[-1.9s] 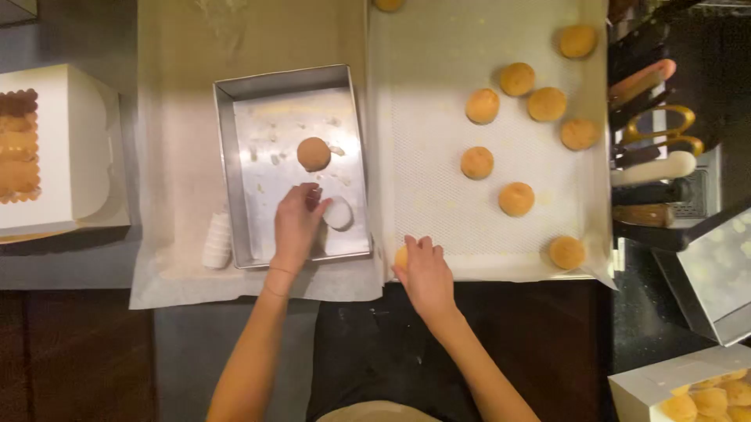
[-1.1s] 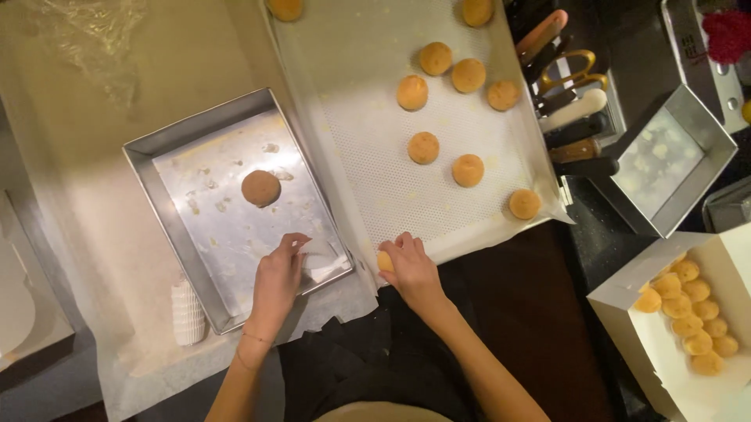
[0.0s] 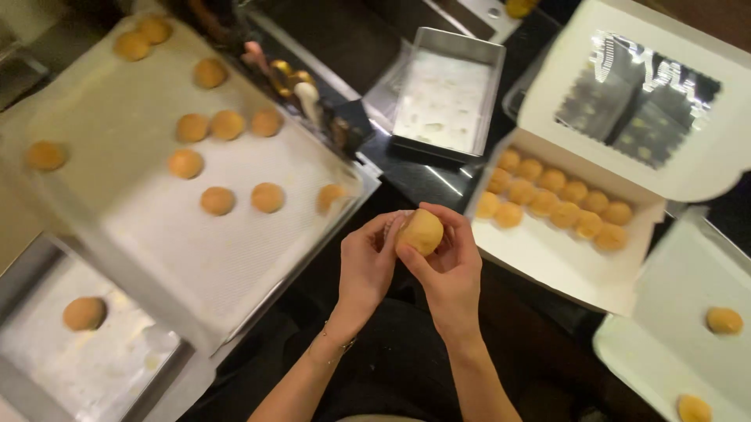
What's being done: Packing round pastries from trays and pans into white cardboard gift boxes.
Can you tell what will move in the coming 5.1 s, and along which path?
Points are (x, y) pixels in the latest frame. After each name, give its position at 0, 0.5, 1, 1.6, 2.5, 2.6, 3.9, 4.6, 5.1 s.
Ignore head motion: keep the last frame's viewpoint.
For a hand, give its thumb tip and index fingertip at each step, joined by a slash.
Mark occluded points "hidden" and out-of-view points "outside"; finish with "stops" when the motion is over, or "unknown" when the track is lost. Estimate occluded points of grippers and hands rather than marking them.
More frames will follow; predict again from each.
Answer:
round golden pastry: (420, 232) (598, 236) (576, 227) (553, 222) hidden hidden hidden (545, 233) (545, 233)
round golden pastry: (84, 313) (84, 313) (84, 313) (84, 313) (84, 313) (84, 313) hidden (256, 224) (495, 252)
white paper liner: (395, 229) (574, 230) (555, 232) (541, 234) hidden hidden hidden hidden hidden
white paper liner: hidden hidden hidden hidden (117, 371) (85, 382) outside (183, 225) (523, 228)
left hand: (402, 223)/(406, 217) (570, 217)/(580, 235) (580, 234)/(565, 217) (484, 210)/(474, 195) (73, 389)/(54, 387) (76, 380)/(48, 372) outside (178, 206)/(181, 197) (523, 217)/(532, 227)
right hand: (402, 248)/(424, 208) (578, 253)/(613, 221) (569, 243)/(584, 216) (553, 224)/(559, 231) (264, 227)/(251, 235) (78, 353)/(72, 348) (12, 296)/(3, 294) (136, 244)/(146, 194) (524, 247)/(567, 219)

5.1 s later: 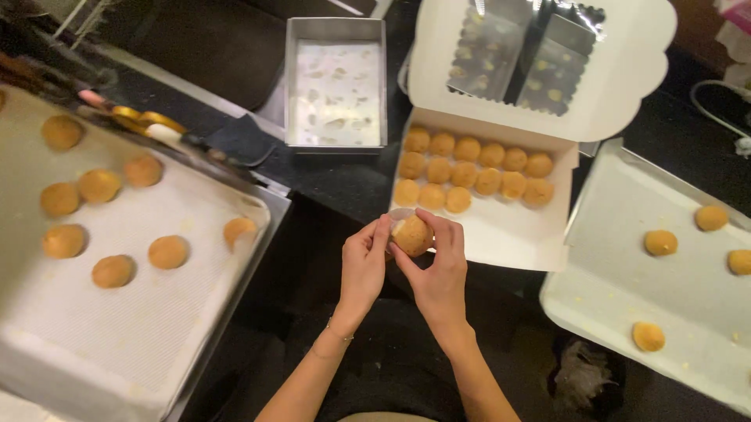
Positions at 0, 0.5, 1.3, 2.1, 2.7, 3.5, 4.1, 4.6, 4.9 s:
round golden pastry: (411, 236) (474, 213) (495, 195) hidden hidden hidden (531, 231) stops
round golden pastry: outside outside outside outside outside outside (478, 266) (563, 260) (543, 235)
white paper liner: (399, 223) (465, 218) hidden hidden hidden hidden hidden hidden hidden
white paper liner: hidden hidden hidden outside outside outside (453, 274) (530, 259) hidden
left hand: (387, 218)/(405, 220) (475, 207)/(480, 204) (442, 228)/(430, 214) outside outside outside (448, 249)/(463, 250) (563, 271)/(543, 244) (510, 248)/(503, 227)
right hand: (394, 247)/(421, 210) (471, 230)/(501, 185) (486, 208)/(507, 182) (39, 402)/(40, 398) outside outside (464, 290)/(495, 247) (545, 280)/(561, 247) (521, 242)/(547, 228)

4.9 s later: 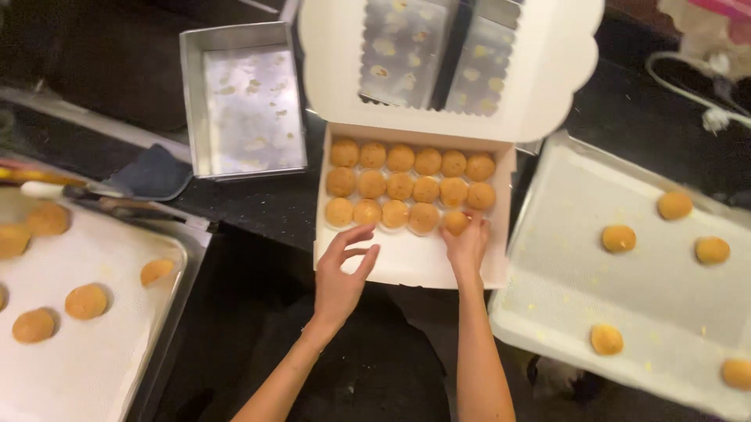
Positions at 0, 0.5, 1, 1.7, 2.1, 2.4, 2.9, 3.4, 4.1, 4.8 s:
sleeve of white paper liners: outside outside outside outside (251, 416) (339, 343) (504, 390) (619, 344) (663, 113) (672, 136)
small stack of white paper liners: hidden hidden hidden hidden hidden hidden hidden hidden outside (740, 154)
left hand: (376, 248)/(371, 226) outside outside unknown
right hand: (442, 228)/(467, 212) (323, 212)/(322, 221) outside outside/(2, 300) outside outside outside (717, 396)/(712, 395) outside (741, 160)/(746, 155)

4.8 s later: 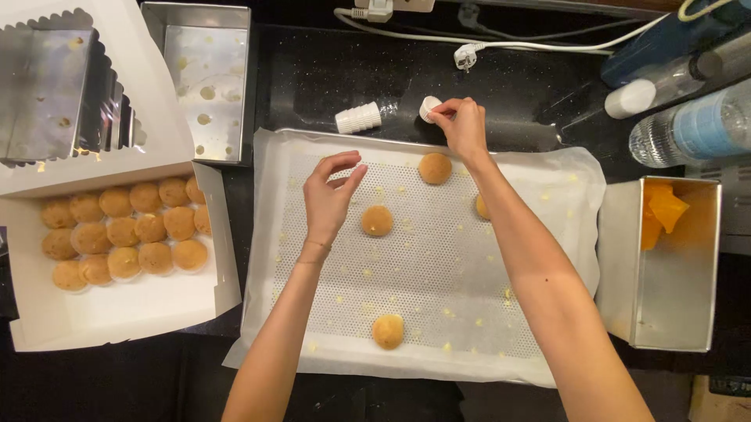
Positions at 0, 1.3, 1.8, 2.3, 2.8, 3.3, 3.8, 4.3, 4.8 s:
round golden pastry: (563, 319) (563, 319) (563, 319) (563, 319) (593, 305) (601, 306) (537, 299) (250, 289) (194, 284)
small stack of white paper liners: (431, 109) (412, 107) stops
white paper liner: hidden (451, 149) (342, 175) (296, 263) (301, 280) (303, 286) (392, 289) (233, 283) (155, 292)
left hand: (363, 169)/(357, 159) (451, 133)/(448, 137) (345, 166)/(355, 163) (296, 256)/(301, 255) (300, 274)/(306, 269) (303, 278)/(314, 272) (391, 283)/(389, 274) (214, 279)/(238, 270) (166, 282)/(189, 277)
right hand: (432, 115)/(435, 108) (459, 174)/(463, 165) (496, 204)/(510, 172) (492, 197)/(524, 162) (583, 325)/(597, 292) (591, 321)/(604, 295) (518, 332)/(538, 288) (219, 319)/(208, 282) (149, 316)/(147, 260)

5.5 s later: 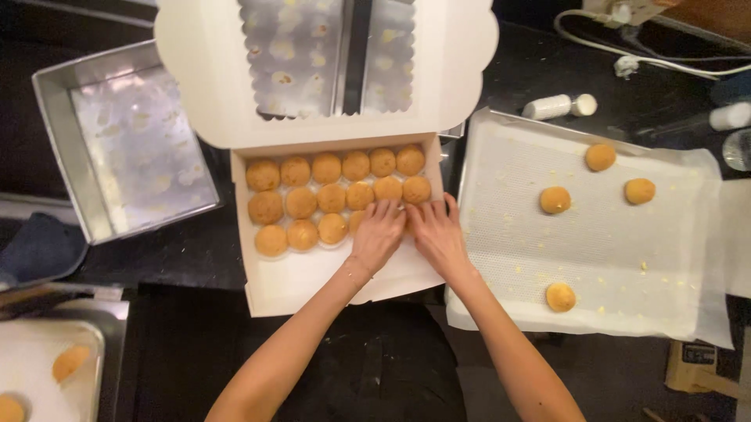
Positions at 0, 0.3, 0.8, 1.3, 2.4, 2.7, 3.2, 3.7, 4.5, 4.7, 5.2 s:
round golden pastry: (410, 225) (402, 216) (391, 202) stops
round golden pastry: (640, 191) (640, 191) (640, 191) (640, 191) (640, 191) (640, 191) (620, 190) (636, 184) (290, 270) (260, 289) (228, 323)
small stack of white paper liners: (583, 105) (583, 105) (583, 101) (567, 98) (587, 106) (585, 99) stops
white paper liner: hidden hidden hidden hidden hidden hidden (597, 142) (440, 215) (328, 278) (298, 295) (219, 339)
left hand: (396, 243)/(404, 213) (402, 246)/(408, 217) (493, 223)/(493, 217) (621, 136)/(622, 132) (586, 96)/(587, 93) (574, 97)/(582, 90) (601, 135)/(601, 127) (440, 205)/(436, 197) (264, 262)/(285, 251) (228, 286)/(246, 274) (239, 325)/(224, 303)
right hand: (420, 236)/(412, 203) (428, 230)/(428, 208) (601, 93)/(611, 96) (592, 102)/(592, 98) (603, 104)/(604, 100) (674, 102)/(679, 84) (625, 199)/(638, 178) (640, 198)/(659, 163) (284, 300)/(266, 264) (258, 315)/(220, 285) (253, 343)/(192, 316)

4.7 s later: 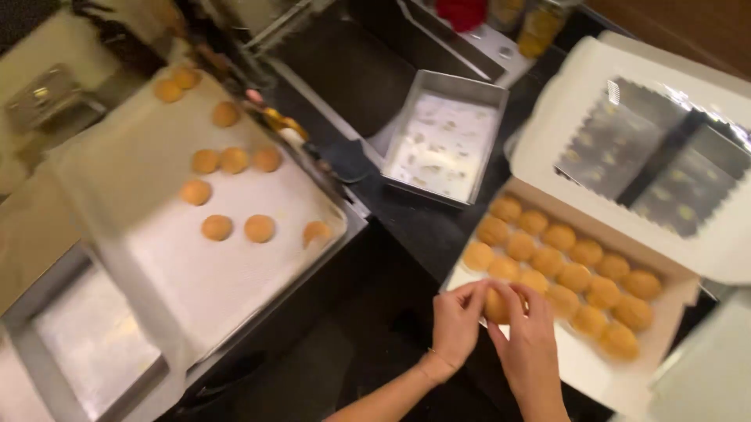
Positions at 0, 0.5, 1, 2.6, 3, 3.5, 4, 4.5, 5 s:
round golden pastry: (496, 304) (452, 309) (483, 292) (451, 263) stops
round golden pastry: (316, 233) (316, 233) (316, 233) (316, 233) (316, 233) (312, 227) (333, 230) (521, 241) (490, 285)
small stack of white paper liners: outside outside outside (575, 287) (334, 256) (220, 295) (235, 276) (432, 215) (435, 210)
white paper liner: (518, 333) (441, 312) hidden hidden hidden hidden hidden hidden hidden
left hand: (484, 283)/(492, 285) (467, 315)/(457, 291) (492, 298)/(474, 274) (521, 326)/(510, 296) (334, 256)/(331, 242) (209, 305)/(212, 289) (234, 271)/(231, 260) (426, 211)/(428, 205) (450, 237)/(453, 220)
right hand: (486, 320)/(495, 279) (458, 335)/(453, 283) (477, 307)/(486, 277) (567, 307)/(574, 303) (350, 250)/(349, 245) (284, 217)/(284, 198) (309, 238)/(306, 214) (489, 232)/(515, 211) (472, 285)/(504, 251)

